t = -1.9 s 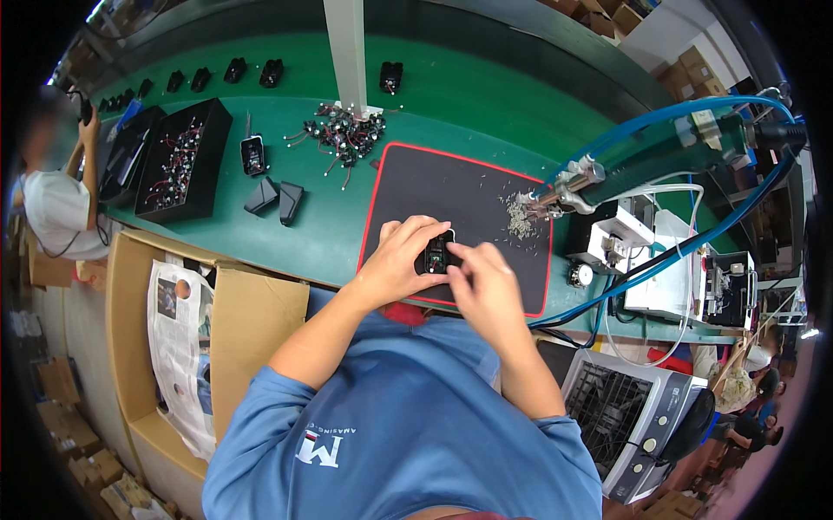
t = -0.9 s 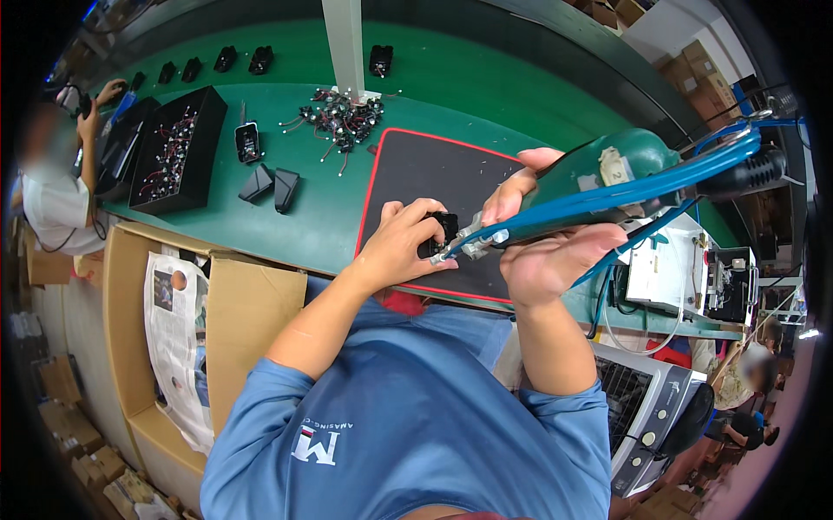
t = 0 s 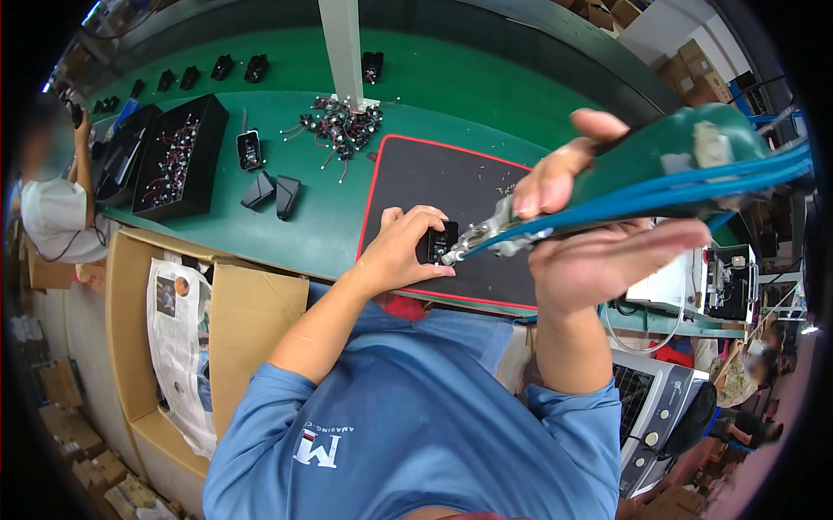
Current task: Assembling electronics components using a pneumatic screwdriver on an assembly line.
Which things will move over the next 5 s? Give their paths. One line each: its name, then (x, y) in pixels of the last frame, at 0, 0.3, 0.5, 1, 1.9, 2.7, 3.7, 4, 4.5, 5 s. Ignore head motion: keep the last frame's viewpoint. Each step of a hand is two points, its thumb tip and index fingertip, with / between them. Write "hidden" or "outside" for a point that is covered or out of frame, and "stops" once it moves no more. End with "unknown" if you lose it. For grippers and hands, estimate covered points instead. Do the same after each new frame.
green pneumatic screwdriver: (638, 175) (603, 161) (649, 164) (558, 180) (614, 158) (671, 153) stops
black plastic housing: (439, 243) (440, 243) (437, 240) (436, 246) (440, 239) (410, 67) stops
black plastic housing: (288, 196) (288, 196) (288, 196) (288, 196) (288, 196) (288, 196) (355, 238) (437, 242) (449, 240) (449, 242)
small wired circuit board: hidden hidden hidden hidden hidden hidden (452, 256) (481, 269) (473, 259) (467, 260)
left hand: (448, 276)/(448, 222) (451, 278)/(443, 227) (451, 277)/(444, 228) (450, 279)/(445, 227) (448, 275)/(454, 211) (309, 163)/(309, 130) (392, 266)/(374, 212) (441, 276)/(454, 225) (436, 277)/(448, 217) (439, 283)/(446, 219)
right hand: (710, 256)/(570, 111) (661, 228)/(532, 126) (737, 244)/(589, 87) (604, 242)/(502, 147) (670, 213)/(562, 112) (516, 264)/(532, 227) (453, 256)/(453, 250) (481, 275)/(485, 263) (484, 277)/(472, 263) (471, 270)/(467, 256)

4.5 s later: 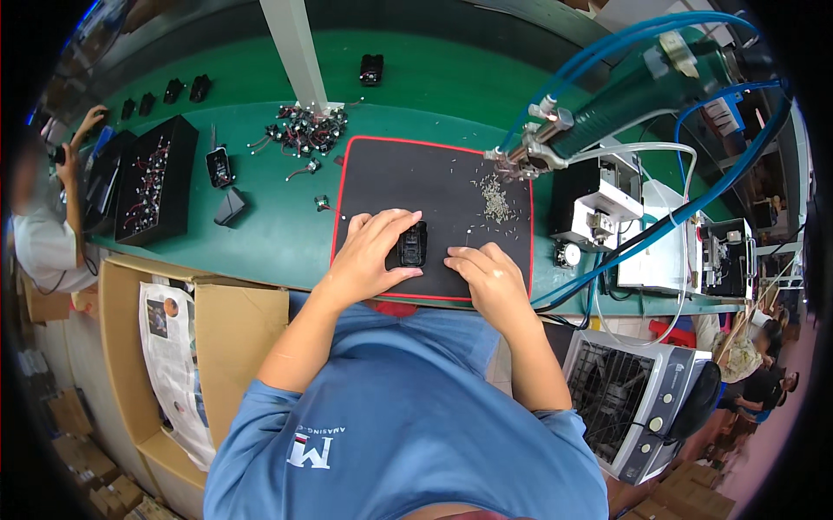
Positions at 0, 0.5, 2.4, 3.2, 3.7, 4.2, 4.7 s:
green pneumatic screwdriver: (631, 99) (631, 99) (600, 150) (537, 193) (581, 161) (515, 176) (612, 134)
black plastic housing: (411, 244) (411, 246) (402, 247) (398, 245) (397, 248) stops
small wired circuit board: (452, 256) (446, 258) (413, 254) hidden hidden hidden (418, 255)
left hand: (415, 277)/(421, 216) (418, 283)/(419, 218) (420, 274)/(413, 243) (420, 275)/(409, 250) (420, 277)/(418, 225) stops
right hand: (464, 273)/(451, 260) (451, 267)/(445, 254) (681, 215)/(537, 97) (591, 257)/(467, 170) (677, 232)/(497, 110) (573, 236)/(453, 149) (730, 225)/(545, 58)

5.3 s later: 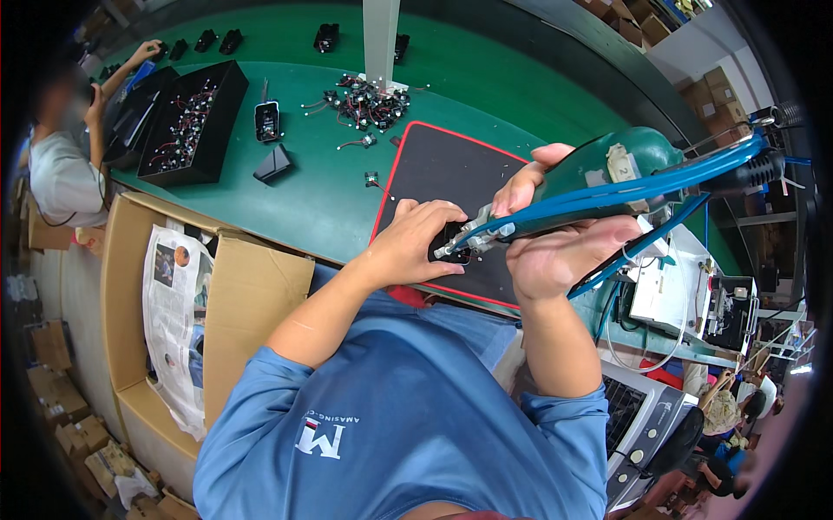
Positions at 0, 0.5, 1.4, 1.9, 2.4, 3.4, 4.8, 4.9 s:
green pneumatic screwdriver: (592, 185) (676, 171) (582, 183) (595, 182) (591, 188) (685, 152) (701, 165) (701, 165)
black plastic housing: (450, 243) (451, 243) (452, 243) (450, 241) (451, 243) (458, 108) (438, 56) (438, 56)
right hand: (647, 243)/(535, 141) (763, 270)/(652, 84) (644, 244)/(535, 142) (658, 252)/(539, 140) (649, 253)/(538, 146) (721, 200)/(632, 109) (516, 217)/(524, 214) (520, 223)/(526, 218)

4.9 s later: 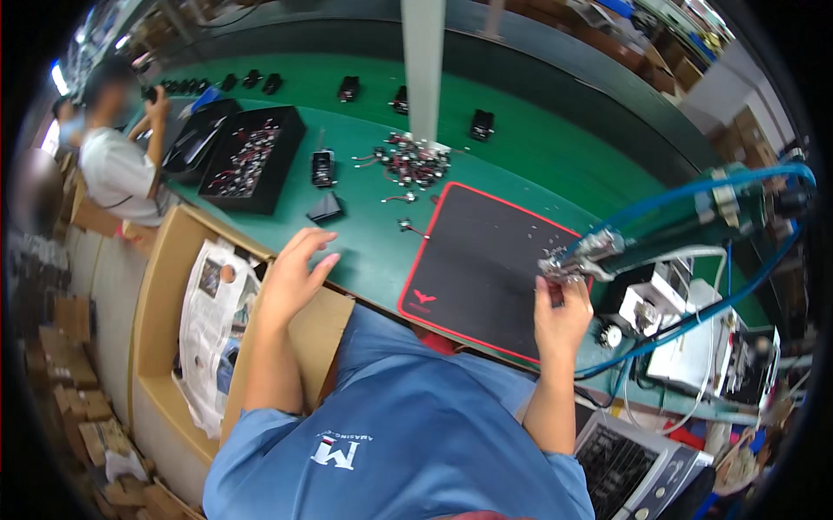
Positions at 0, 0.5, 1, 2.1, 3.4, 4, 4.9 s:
green pneumatic screwdriver: (683, 227) (683, 227) (683, 227) (683, 227) (646, 246) (693, 253) (612, 253)
black plastic housing: (324, 208) (325, 216) (340, 253) (483, 323) (488, 283) stops
small wired circuit board: (405, 225) (405, 225) (407, 237) (483, 332) (487, 293) stops
left hand: (332, 258)/(331, 236) (333, 229)/(321, 219) (368, 252)/(353, 222) (472, 321)/(492, 279) (488, 314)/(489, 282) (490, 316)/(483, 290) (490, 316)/(495, 281)
right hand: (541, 280)/(547, 276) (512, 296)/(520, 291) (417, 244)/(415, 233) (477, 319)/(479, 314) (694, 297)/(610, 196) (762, 321)/(667, 171) (636, 311)/(571, 219)

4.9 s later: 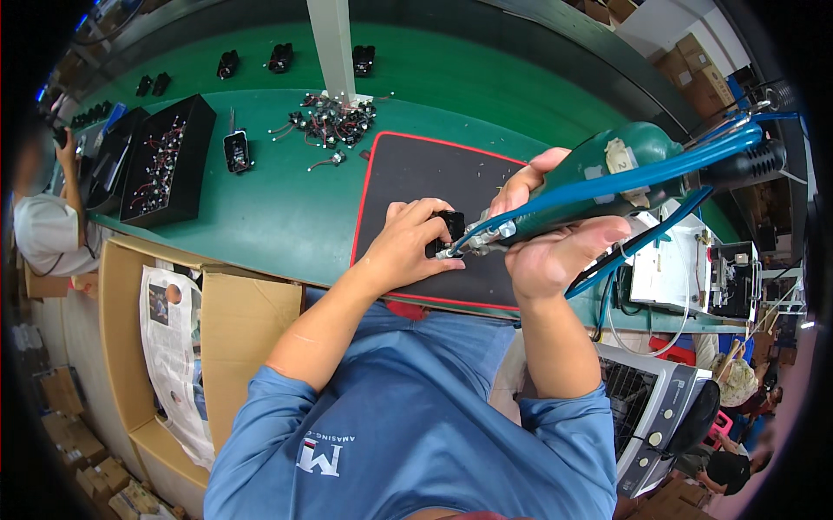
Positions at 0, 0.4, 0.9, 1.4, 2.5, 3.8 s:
green pneumatic screwdriver: (588, 182) (665, 177) (584, 161) (562, 155) (669, 152) (669, 152)
black plastic housing: (445, 234) (445, 235) (445, 239) (446, 241) (371, 60) (371, 60)
small wired circuit board: (337, 159) (337, 159) (337, 159) (337, 159) (337, 159) (453, 267)
left hand: (455, 269)/(452, 230) (455, 268)/(453, 215) (458, 271)/(457, 213) (454, 271)/(456, 209) (210, 232)/(215, 211) (218, 309)/(218, 269)
right hand: (632, 247)/(533, 149) (735, 255)/(605, 98) (633, 231)/(516, 131) (619, 212)/(508, 131) (370, 199)/(362, 176) (456, 262)/(458, 251)

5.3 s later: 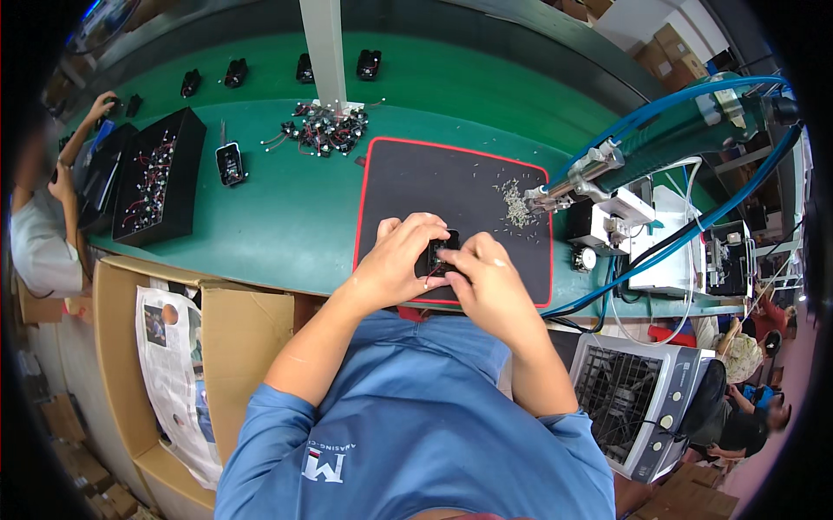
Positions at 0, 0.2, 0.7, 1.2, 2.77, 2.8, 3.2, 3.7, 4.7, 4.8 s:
green pneumatic screwdriver: (670, 136) (670, 136) (621, 172) (600, 189) (602, 185) (603, 185) (587, 181) (578, 167) (703, 148) (672, 151)
black plastic housing: (439, 253) (441, 250) (435, 249) (436, 249) (436, 249) (436, 248) (437, 249) (435, 211) (429, 140) (417, 92)
left hand: (442, 285)/(449, 237) (444, 282)/(443, 242) (444, 281)/(433, 256) stops
right hand: (454, 277)/(450, 256) (598, 218)/(649, 194) (692, 230)/(563, 114) (650, 249)/(533, 156) (651, 242)/(531, 151) (651, 241)/(534, 150) (643, 239)/(525, 157) (645, 227)/(522, 132) (731, 191)/(649, 90) (686, 188)/(627, 116)

